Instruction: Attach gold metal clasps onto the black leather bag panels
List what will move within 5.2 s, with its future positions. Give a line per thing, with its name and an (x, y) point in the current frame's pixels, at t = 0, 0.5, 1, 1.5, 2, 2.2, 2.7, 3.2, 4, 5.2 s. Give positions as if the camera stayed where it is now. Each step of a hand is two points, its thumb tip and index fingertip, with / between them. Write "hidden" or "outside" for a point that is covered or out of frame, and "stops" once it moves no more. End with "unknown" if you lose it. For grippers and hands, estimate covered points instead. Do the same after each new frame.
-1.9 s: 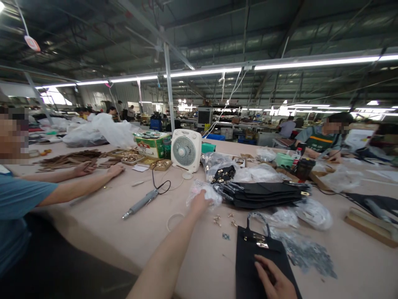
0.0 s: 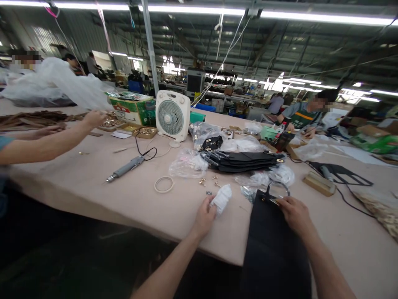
black leather bag panel with handle: (275, 248) (285, 240) stops
white tissue wrapper for clasps: (221, 199) (232, 202) (237, 202) (241, 195) (242, 193) (241, 193) (247, 193) (251, 186) (235, 177) (223, 156)
small white packet: hidden (221, 203) (209, 196) stops
left hand: (217, 205)/(217, 198) (221, 214)/(224, 202) (237, 196)/(233, 185) (237, 194)/(234, 195) (244, 181)/(241, 188) (247, 176)/(243, 183) (239, 197)/(244, 187) (240, 185)/(243, 178) (230, 169)/(232, 159) (212, 150)/(208, 138)
right hand: (280, 205)/(275, 201) (232, 200)/(233, 195) (240, 199)/(236, 195) (252, 196)/(251, 192) (244, 200)/(249, 189) (244, 198)/(246, 191) (252, 196)/(254, 189) (247, 194)/(249, 195) (250, 189)/(254, 184) (249, 167)/(247, 162)

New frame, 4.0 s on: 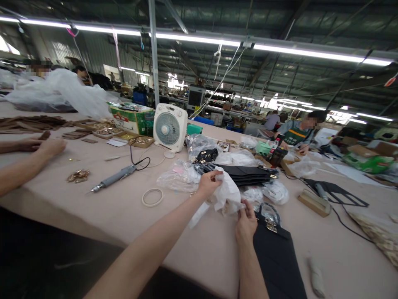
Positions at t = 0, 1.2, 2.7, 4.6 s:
white tissue wrapper for clasps: (226, 193) (212, 171) (215, 179) (212, 214)
left hand: (221, 184)/(223, 174) (201, 164)/(198, 152) (207, 188)/(204, 171) (209, 214)/(214, 195)
right hand: (241, 206)/(245, 200) (238, 183)/(237, 178) (242, 187)/(241, 183) (230, 202)/(226, 201)

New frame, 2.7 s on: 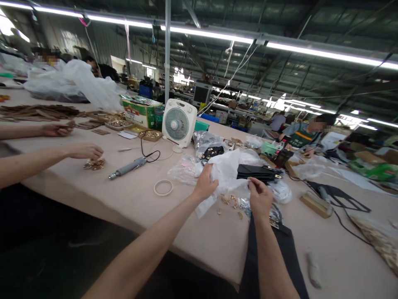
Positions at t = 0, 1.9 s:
white tissue wrapper for clasps: (226, 174) (221, 206)
left hand: (218, 182)/(217, 166) (218, 206)/(223, 190)
right hand: (251, 183)/(251, 180) (239, 197)/(234, 196)

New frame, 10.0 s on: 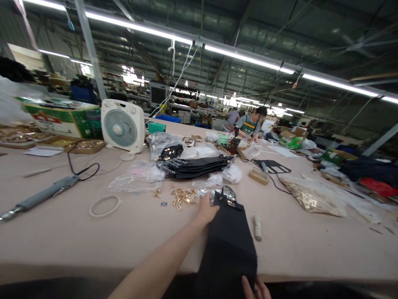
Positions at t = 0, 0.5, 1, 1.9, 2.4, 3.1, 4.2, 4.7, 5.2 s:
black leather bag panel with handle: (229, 245) (223, 251) (189, 269) (183, 273) (184, 289) (184, 284) (187, 277) (185, 278) (183, 279)
left hand: (219, 209)/(214, 193) (202, 253)/(201, 220) (169, 244)/(167, 220) (176, 245)/(179, 222) (194, 230)/(191, 228) (190, 222)/(199, 223) (195, 216)/(191, 222) (195, 218)/(191, 223) (195, 222)/(191, 220)

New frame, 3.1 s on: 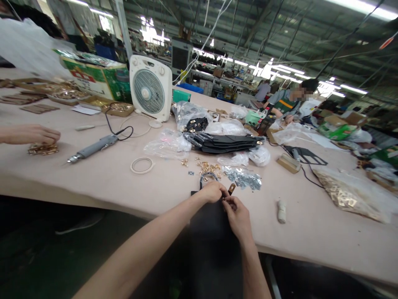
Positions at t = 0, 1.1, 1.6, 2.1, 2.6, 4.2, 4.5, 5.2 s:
black leather bag panel with handle: (215, 241) (216, 235) (214, 235) (217, 237) (219, 231) (256, 230) (287, 257) (291, 284)
left hand: (220, 194)/(228, 196) (225, 190)/(219, 193) (225, 191)/(219, 194) (231, 195)/(225, 193) (211, 197)/(203, 180) (239, 206)/(246, 203) (297, 287)/(267, 222) (254, 250)/(258, 247)
right hand: (225, 202)/(225, 202) (229, 198)/(228, 196) (226, 198)/(224, 197) (233, 201)/(237, 193) (242, 204)/(248, 196) (238, 244)/(255, 222) (265, 258)/(278, 232) (314, 257)/(300, 230)

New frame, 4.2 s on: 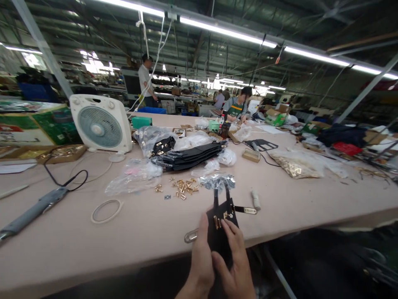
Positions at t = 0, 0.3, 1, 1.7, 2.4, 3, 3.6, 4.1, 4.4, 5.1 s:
black leather bag panel with handle: (222, 233) (246, 246) (256, 268) (213, 246) (211, 235) (212, 230) (211, 234) stops
small silver backing plate: hidden hidden hidden hidden hidden hidden hidden (221, 190) (225, 196) (221, 206)
left hand: (205, 216)/(215, 209) (249, 268)/(232, 219) (226, 251)/(233, 245) (193, 220)/(185, 205) (222, 216)/(219, 208) (224, 213)/(221, 209) (222, 210)/(220, 209) (225, 218)/(219, 210) stops
right hand: (216, 252)/(224, 224) (238, 254)/(244, 224) (269, 233)/(260, 214) (222, 215)/(225, 205) (226, 214)/(224, 211) (232, 197)/(230, 195) (220, 191)/(222, 189) (219, 191)/(222, 189) (225, 196)/(225, 195) (223, 206)/(223, 209)

